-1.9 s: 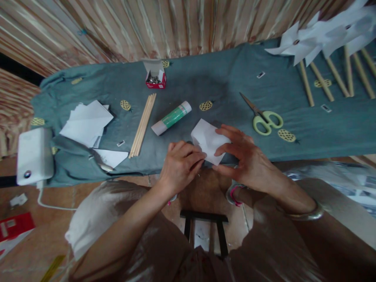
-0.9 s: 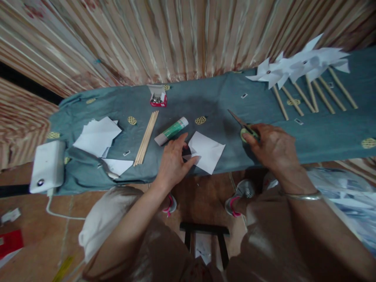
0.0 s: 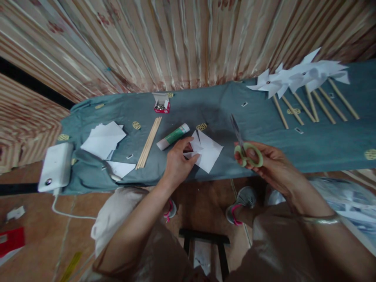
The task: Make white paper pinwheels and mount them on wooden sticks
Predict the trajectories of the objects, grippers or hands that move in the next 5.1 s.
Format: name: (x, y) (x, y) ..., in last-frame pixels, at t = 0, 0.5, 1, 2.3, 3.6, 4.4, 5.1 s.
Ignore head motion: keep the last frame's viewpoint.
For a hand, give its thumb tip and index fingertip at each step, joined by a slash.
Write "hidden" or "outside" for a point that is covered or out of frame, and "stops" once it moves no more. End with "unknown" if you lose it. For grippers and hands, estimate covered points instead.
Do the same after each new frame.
white paper square with diagonal cuts: (205, 152) (195, 127) (200, 128) (198, 128) (203, 132) (200, 137) (196, 138)
green-handled scissors: (243, 146) (223, 168) (216, 167) (217, 168) (219, 167) (219, 165) (246, 166)
left hand: (197, 155)/(195, 139) (186, 134)/(176, 119) (191, 136)/(182, 121) (191, 137)/(181, 122) (196, 140)/(186, 124) (196, 140)/(186, 124) (192, 139)/(182, 124)
right hand: (245, 150)/(237, 147) (225, 181)/(215, 169) (219, 177)/(210, 168) (217, 176)/(211, 168) (217, 175)/(212, 166) (217, 174)/(213, 166) (240, 176)/(237, 163)

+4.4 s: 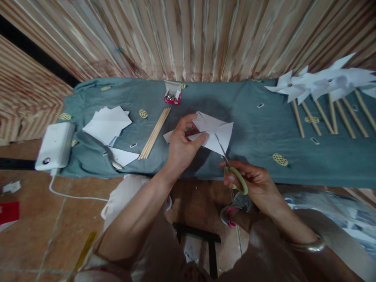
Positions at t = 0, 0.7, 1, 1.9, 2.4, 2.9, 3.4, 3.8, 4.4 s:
white paper square with diagonal cuts: (211, 133) (207, 134) (216, 150) (217, 149) (216, 146) (214, 144) stops
green-handled scissors: (229, 166) (257, 170) (261, 144) stops
left hand: (207, 136)/(198, 118) (203, 135)/(193, 117) (211, 152)/(206, 131) (212, 168)/(214, 164) (211, 163)/(214, 160) stops
right hand: (226, 175)/(221, 166) (250, 180)/(247, 166) (259, 156)/(270, 145) (228, 164)/(220, 160) (223, 163)/(219, 159) (219, 155)/(217, 157) (218, 153)/(214, 155) (220, 153)/(215, 154) (222, 156)/(211, 153)

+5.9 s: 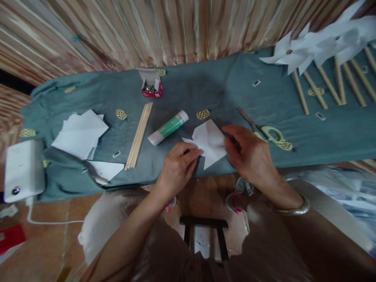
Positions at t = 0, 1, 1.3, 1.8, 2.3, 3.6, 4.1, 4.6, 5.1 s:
white paper square with diagonal cuts: (208, 143) (210, 143) (216, 150) (215, 150) (215, 148) (213, 148) (213, 148) (215, 145) (218, 149)
left hand: (197, 157)/(204, 152) (212, 164)/(211, 162) (211, 171)/(212, 168) (212, 175)/(216, 169) (212, 176)/(219, 168) (214, 173)/(218, 166) stops
right hand: (227, 141)/(219, 131) (228, 159)/(221, 148) (229, 166)/(224, 162) (223, 161)/(222, 162) (222, 157)/(221, 161) (222, 156)/(220, 160) (222, 158)/(213, 160) (224, 165)/(209, 158) (232, 157)/(220, 143)

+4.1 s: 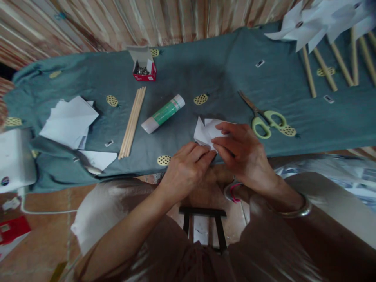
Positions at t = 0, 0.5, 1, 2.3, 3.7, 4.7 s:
white paper square with diagonal cuts: (210, 134) (212, 130) (217, 134) (219, 140) (218, 145) (208, 151)
left hand: (211, 161)/(216, 154) (212, 159)/(215, 155) (212, 159)/(215, 154) (214, 161)/(215, 157) (195, 146)/(201, 143) (159, 126)/(154, 110)
right hand: (220, 144)/(210, 147) (221, 153)/(206, 145) (231, 144)/(218, 129) (242, 136)/(237, 130) (228, 135)/(226, 134) (223, 123)/(219, 119)

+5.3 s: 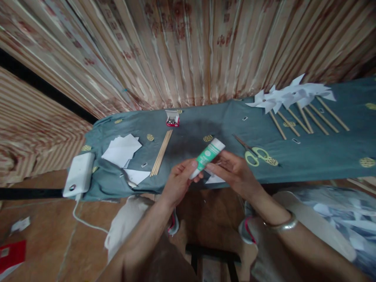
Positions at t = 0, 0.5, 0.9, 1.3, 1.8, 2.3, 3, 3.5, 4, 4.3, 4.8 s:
white paper square with diagonal cuts: (216, 176) (216, 176) (216, 176) (216, 176) (216, 176) (216, 176) (217, 166) (213, 167) stops
green and white glue stick: (207, 157) (219, 164) (220, 168) (217, 169) (237, 156) (237, 158) (234, 154) (228, 156) stops
white glue stick cap: (194, 172) (204, 177) (201, 177) (199, 178) (189, 169) (189, 162) (194, 161) stops
left hand: (199, 160)/(203, 167) (212, 168)/(216, 176) (213, 172)/(217, 178) (213, 176)/(215, 174) (200, 170)/(201, 159) (194, 160)/(197, 148) (213, 173)/(216, 169) (213, 174)/(216, 171) stops
right hand: (208, 165)/(205, 158) (225, 158)/(219, 155) (236, 155)/(227, 155) (233, 155)/(226, 157) (245, 150)/(243, 154) (249, 147)/(243, 153) (222, 161)/(226, 154) (217, 163)/(220, 155) stops

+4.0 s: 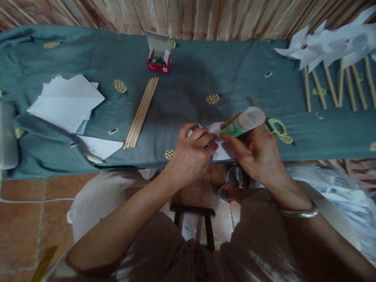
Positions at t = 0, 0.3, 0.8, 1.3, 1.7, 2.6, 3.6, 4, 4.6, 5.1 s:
white paper square with diagonal cuts: (217, 143) (219, 142) (219, 141) (218, 142) (218, 143) (220, 143) (228, 156) stops
green and white glue stick: (240, 125) (242, 123) (241, 127) (238, 126) (241, 124) (240, 123) (286, 118) (245, 125) (235, 127) (220, 133)
white glue stick cap: (190, 132) (190, 132) (190, 132) (190, 132) (190, 131) (189, 131) (187, 141) (194, 142) (197, 140) (192, 143)
left hand: (214, 151)/(218, 152) (214, 151)/(216, 150) (214, 151)/(216, 150) (214, 150)/(217, 149) (214, 150)/(216, 150) (214, 152)/(216, 150) (190, 148)/(190, 133) (200, 150)/(199, 135) stops
right hand: (223, 136)/(225, 125) (223, 135)/(227, 124) (224, 138)/(226, 127) (221, 137)/(222, 127) (224, 135)/(227, 124) (224, 135)/(227, 125) (278, 119)/(272, 118) (244, 127)/(243, 127) (236, 130)/(233, 126) (217, 137)/(219, 135)

